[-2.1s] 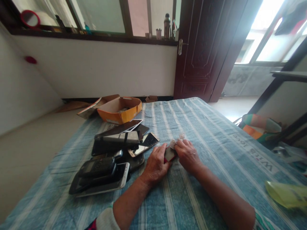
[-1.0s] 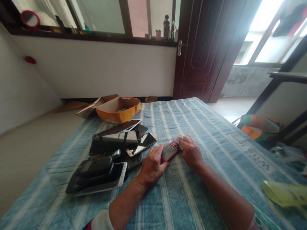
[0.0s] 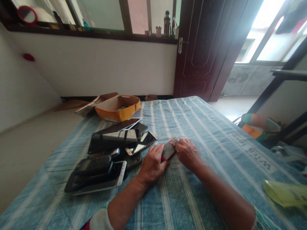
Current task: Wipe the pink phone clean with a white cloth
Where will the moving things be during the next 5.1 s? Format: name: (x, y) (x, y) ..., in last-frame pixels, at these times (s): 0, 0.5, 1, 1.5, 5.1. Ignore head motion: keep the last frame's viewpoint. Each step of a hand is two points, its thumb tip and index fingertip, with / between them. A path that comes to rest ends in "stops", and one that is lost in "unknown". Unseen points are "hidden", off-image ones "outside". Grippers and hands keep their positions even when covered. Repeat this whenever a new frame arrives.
white cloth: (175, 142) (179, 142) (182, 142) (183, 143) hidden
yellow-green spray bottle: (289, 194) (289, 194) (289, 194) (289, 194) (254, 205)
right hand: (179, 147)/(177, 151) (181, 145)/(178, 147) (183, 142)/(178, 139) (185, 136)/(184, 142) (251, 182)/(256, 143)

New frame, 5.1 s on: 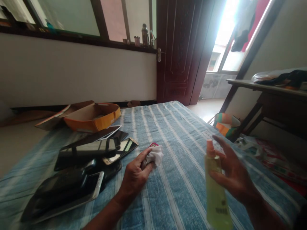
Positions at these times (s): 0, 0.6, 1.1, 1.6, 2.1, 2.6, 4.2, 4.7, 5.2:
pink phone: hidden (151, 151) (150, 152) (151, 151) (149, 152) (146, 155) (147, 153) (149, 151) (150, 152)
yellow-green spray bottle: (216, 188) (190, 199) (200, 193) (185, 200) (178, 202) (181, 198) (215, 181) (252, 189) (240, 191)
right hand: (210, 169)/(214, 138) (181, 181)/(171, 149) (203, 171)/(205, 143) (182, 175)/(178, 151) (177, 175)/(170, 152) (179, 170)/(176, 147) (214, 148)/(223, 135) (255, 164)/(261, 173) (226, 163)/(226, 156)

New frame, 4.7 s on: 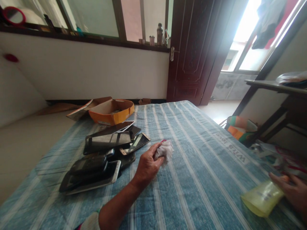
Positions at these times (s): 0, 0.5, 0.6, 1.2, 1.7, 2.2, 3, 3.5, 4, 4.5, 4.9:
pink phone: (160, 146) (161, 147) (162, 146) (160, 147) (159, 148) (157, 153) (155, 155) (159, 149) (160, 149) (159, 150) (159, 152)
white cloth: (165, 151) (167, 155) (168, 154) (161, 149) (170, 145) (159, 149) (155, 151) (157, 156) (159, 155) (159, 151) (163, 142)
yellow-green spray bottle: (267, 197) (254, 194) stops
left hand: (163, 158)/(164, 143) (167, 161)/(167, 146) (168, 162)/(169, 147) (165, 155)/(159, 143) (160, 152)/(154, 141) (158, 161)/(154, 151) (156, 160)/(154, 148) stops
right hand: (271, 172)/(278, 182) (239, 166)/(239, 159) (203, 162)/(200, 153) (163, 162)/(159, 147) (170, 143)/(171, 143) (162, 151)/(159, 153) (156, 154)/(154, 155) (159, 159)/(156, 158) (160, 159)/(158, 159) (160, 154)/(158, 156) (164, 145)/(162, 149)

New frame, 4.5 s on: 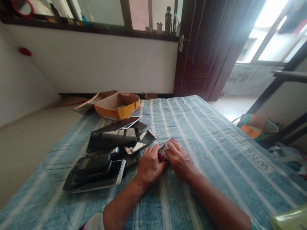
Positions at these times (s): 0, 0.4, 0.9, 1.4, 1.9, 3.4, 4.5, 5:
white cloth: (166, 150) (170, 140) (172, 153) (174, 148) (176, 146) hidden (180, 142) (182, 141)
left hand: (163, 160)/(160, 147) (164, 160)/(160, 145) (163, 160)/(161, 146) (164, 161)/(161, 149) (165, 158)/(160, 154) (163, 160)/(163, 141) (167, 158)/(167, 147) (166, 158)/(166, 146)
right hand: (167, 154)/(165, 155) (171, 144)/(170, 147) (174, 157)/(171, 159) (174, 151)/(172, 153) (179, 148)/(174, 150) (165, 155)/(163, 155) (185, 146)/(176, 144) (186, 143)/(178, 140)

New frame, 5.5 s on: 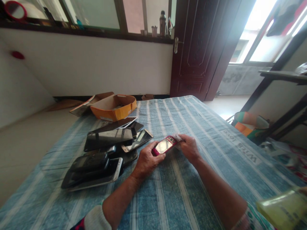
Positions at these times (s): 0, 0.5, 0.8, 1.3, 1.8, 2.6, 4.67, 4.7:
white cloth: (178, 139) (168, 144) (165, 148) (160, 154) (160, 150) (169, 144) (161, 150) (162, 148)
left hand: (164, 154)/(163, 144) (161, 154)/(161, 148) (162, 154)/(161, 147) (162, 156)/(161, 142) (162, 155)/(159, 139) (165, 152)/(161, 141) (157, 145)/(157, 143) (157, 145)/(157, 143)
right hand: (179, 141)/(172, 140) (175, 148)/(167, 148) (172, 151)/(166, 152) (164, 157)/(160, 159) (162, 152)/(159, 153) (174, 147)/(167, 147) (164, 152)/(159, 154) (165, 151)/(160, 153)

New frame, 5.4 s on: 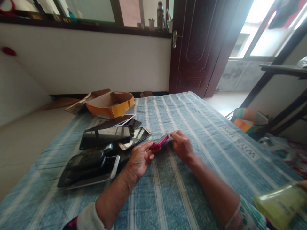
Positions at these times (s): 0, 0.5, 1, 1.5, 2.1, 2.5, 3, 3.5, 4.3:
pink phone: (160, 143) (160, 141) (161, 140) (162, 142) (161, 140) (161, 137) (160, 139) (160, 144) (161, 146)
white cloth: (170, 137) (158, 145) (159, 142) (171, 137) (173, 134) (156, 147) (165, 137) (174, 135) (169, 140)
left hand: (154, 144)/(155, 142) (152, 143)/(154, 142) (154, 142)/(155, 142) (161, 145)/(157, 142) (154, 141)/(159, 140) (155, 143)/(157, 142) (156, 142)/(160, 141) (162, 151)/(155, 139) (160, 154)/(158, 136)
right hand: (176, 139)/(169, 139) (161, 148)/(157, 149) (162, 146)/(159, 148) (175, 139)/(168, 139) (176, 137)/(170, 135) (158, 150)/(156, 151) (168, 141)/(163, 142) (177, 137)/(171, 136) (174, 142)/(168, 142)

